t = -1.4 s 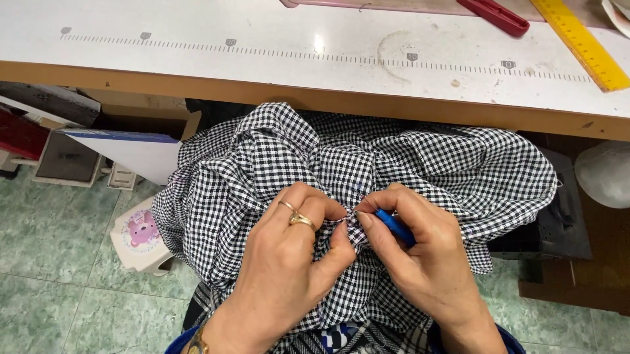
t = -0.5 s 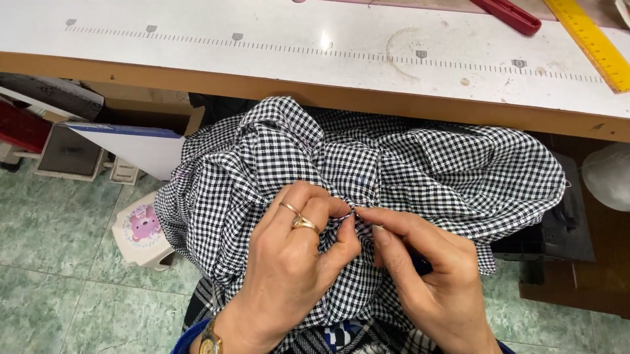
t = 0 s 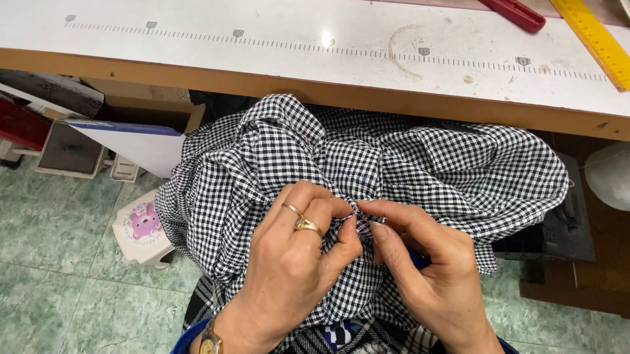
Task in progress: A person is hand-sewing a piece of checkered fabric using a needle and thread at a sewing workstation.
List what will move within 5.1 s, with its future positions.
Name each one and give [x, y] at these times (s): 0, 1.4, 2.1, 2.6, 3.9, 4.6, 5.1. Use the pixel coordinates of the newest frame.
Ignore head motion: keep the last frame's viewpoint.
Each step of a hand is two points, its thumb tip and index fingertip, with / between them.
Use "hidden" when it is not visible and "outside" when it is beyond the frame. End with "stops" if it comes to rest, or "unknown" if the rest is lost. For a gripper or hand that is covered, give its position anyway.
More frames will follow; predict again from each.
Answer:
blue-handled seam ripper: [415, 256] [401, 254] [406, 253] [395, 229] [401, 260] stops
left hand: [351, 214]/[343, 215] [343, 213]/[337, 213] [343, 215]/[336, 212] [344, 213]/[341, 216] [341, 211]/[337, 219] [336, 209]/[334, 219] [334, 208]/[333, 220]
right hand: [377, 229]/[362, 208] [370, 227]/[356, 206] [370, 222]/[357, 207] [361, 219]/[364, 215] [368, 230]/[361, 209] stops

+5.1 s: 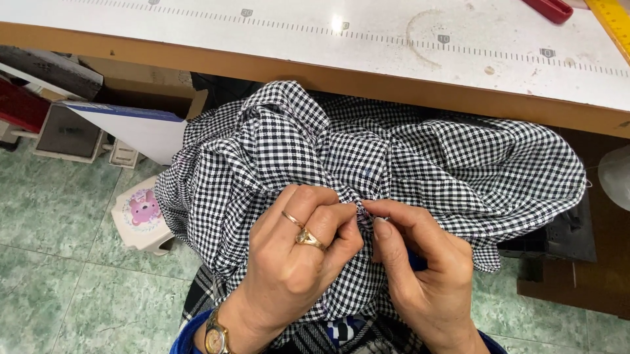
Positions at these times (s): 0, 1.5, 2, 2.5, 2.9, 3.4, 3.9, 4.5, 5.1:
blue-handled seam ripper: [413, 258] [423, 206] [435, 205] [424, 210] [415, 207] [412, 211] [426, 227] [417, 218] [406, 223]
left hand: [348, 201]/[346, 214] [369, 211]/[347, 200] [360, 213]/[350, 211] [349, 225]/[337, 215] [345, 220]/[336, 209] [343, 222]/[346, 214] [339, 213]/[335, 208] [338, 207]/[322, 228] [332, 205]/[327, 222]
right hand: [380, 225]/[371, 205] [379, 197]/[379, 195] [384, 193]/[396, 200] [378, 207]/[385, 203] [377, 203]/[380, 199] [375, 207]/[379, 205] [377, 233]/[383, 230] [370, 210]/[370, 194] [363, 217]/[361, 199]

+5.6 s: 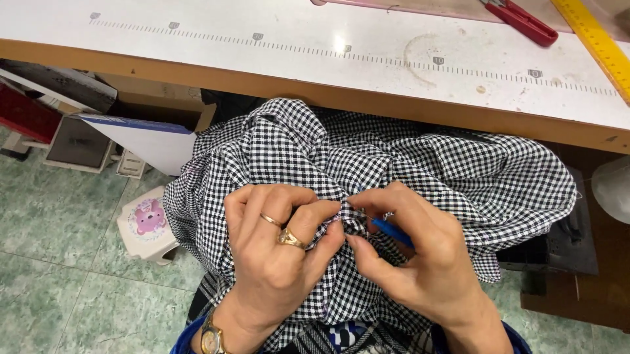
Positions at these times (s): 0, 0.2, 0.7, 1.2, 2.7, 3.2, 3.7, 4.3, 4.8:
blue-handled seam ripper: [391, 231] [392, 228] [399, 227] [404, 232] [394, 269] [393, 266] [394, 265] [389, 264] [389, 246]
left hand: [340, 208]/[334, 206] [343, 210]/[335, 208] [346, 220]/[341, 213] [347, 217]/[341, 210] [349, 217]/[341, 213] [349, 220]/[342, 216] [350, 218]/[339, 218] [354, 232]/[343, 225] [361, 234]/[354, 232]
right hand: [352, 236]/[353, 203] [359, 218]/[358, 210] [364, 217]/[363, 212] [368, 223]/[370, 200] [364, 236]/[362, 208] [365, 235]/[364, 211] [371, 233]/[359, 208] [367, 231]/[357, 214] [369, 217]/[355, 223]

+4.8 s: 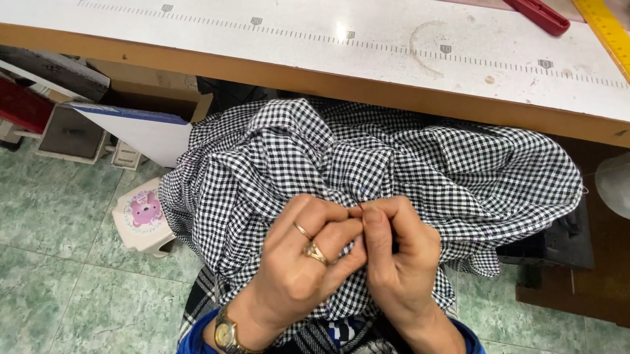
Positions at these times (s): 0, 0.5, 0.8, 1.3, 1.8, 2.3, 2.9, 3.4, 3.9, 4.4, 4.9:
blue-handled seam ripper: [395, 242] [399, 235] [402, 236] [394, 268] [394, 264] [394, 265] [394, 266] [393, 264] [393, 261] [394, 259] [394, 246]
left hand: [368, 229]/[360, 227] [355, 217]/[344, 216] [354, 211]/[342, 214] [355, 212]/[344, 214] [354, 216]/[344, 216] [353, 217]/[343, 217] [354, 218]/[343, 218] [352, 216]/[343, 218] [352, 216]/[343, 218] [353, 214]/[341, 217] [365, 221]/[354, 225]
right hand: [374, 212]/[360, 218] [367, 219]/[369, 212] [368, 218]/[372, 200] [367, 229]/[371, 207] [366, 226]/[369, 204] [367, 226]/[368, 206] [366, 226]/[367, 206] [366, 226]/[366, 206] [365, 225]/[365, 206] [364, 223]/[364, 210] [370, 216]/[368, 212]

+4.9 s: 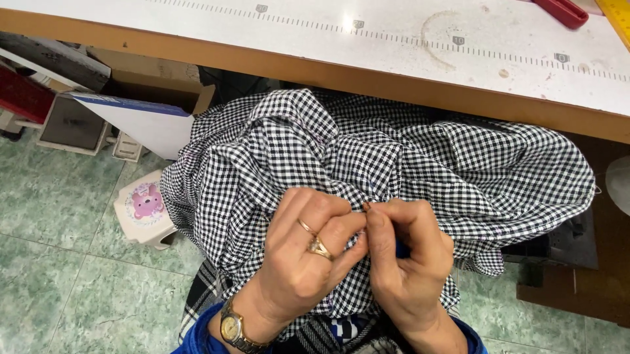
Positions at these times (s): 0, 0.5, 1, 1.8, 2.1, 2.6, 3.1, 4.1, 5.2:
blue-handled seam ripper: [401, 246] [400, 232] [408, 249] [399, 264] [399, 264] [400, 260] [401, 256] [397, 245] [407, 234]
left hand: [373, 221]/[361, 224] [359, 211]/[346, 215] [355, 208]/[345, 213] [356, 208]/[344, 214] [356, 210]/[344, 216] [358, 212]/[345, 215] [359, 216]/[347, 219] [363, 218]/[357, 215] [363, 213]/[354, 211]
right hand: [376, 215]/[375, 211] [371, 209]/[377, 209] [390, 232]/[387, 205] [371, 221]/[373, 201] [372, 221]/[373, 201] [374, 223]/[371, 202] [374, 223]/[372, 208] [373, 211]/[365, 204] [378, 216]/[381, 207]

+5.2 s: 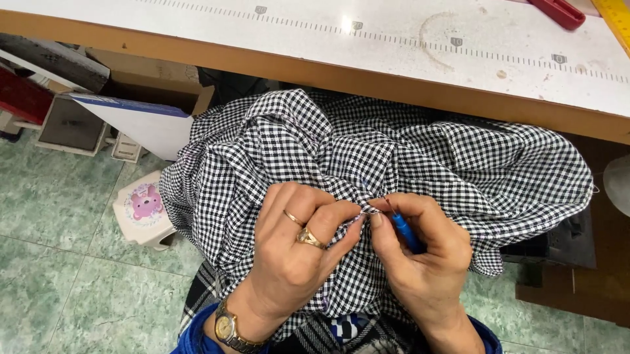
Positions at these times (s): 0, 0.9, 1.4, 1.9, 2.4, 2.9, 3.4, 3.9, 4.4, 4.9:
blue-handled seam ripper: [406, 232] [398, 259] [398, 257] [398, 257] [400, 255] [400, 253] [397, 245] [401, 233] [409, 247] [401, 260]
left hand: [362, 211]/[353, 210] [354, 210]/[346, 208] [354, 208]/[347, 211] [354, 208]/[346, 211] [356, 209]/[346, 214] [357, 213]/[348, 215] [362, 218]/[364, 220] [356, 213]/[347, 217] [353, 204]/[346, 210] [354, 206]/[346, 210]
right hand: [377, 215]/[380, 206] [371, 224]/[375, 201] [372, 223]/[374, 201] [371, 223]/[374, 200] [374, 223]/[375, 204] [377, 221]/[373, 203] [378, 214]/[370, 214] [372, 212]/[376, 207] [394, 230]/[390, 204] [377, 218]/[374, 197]

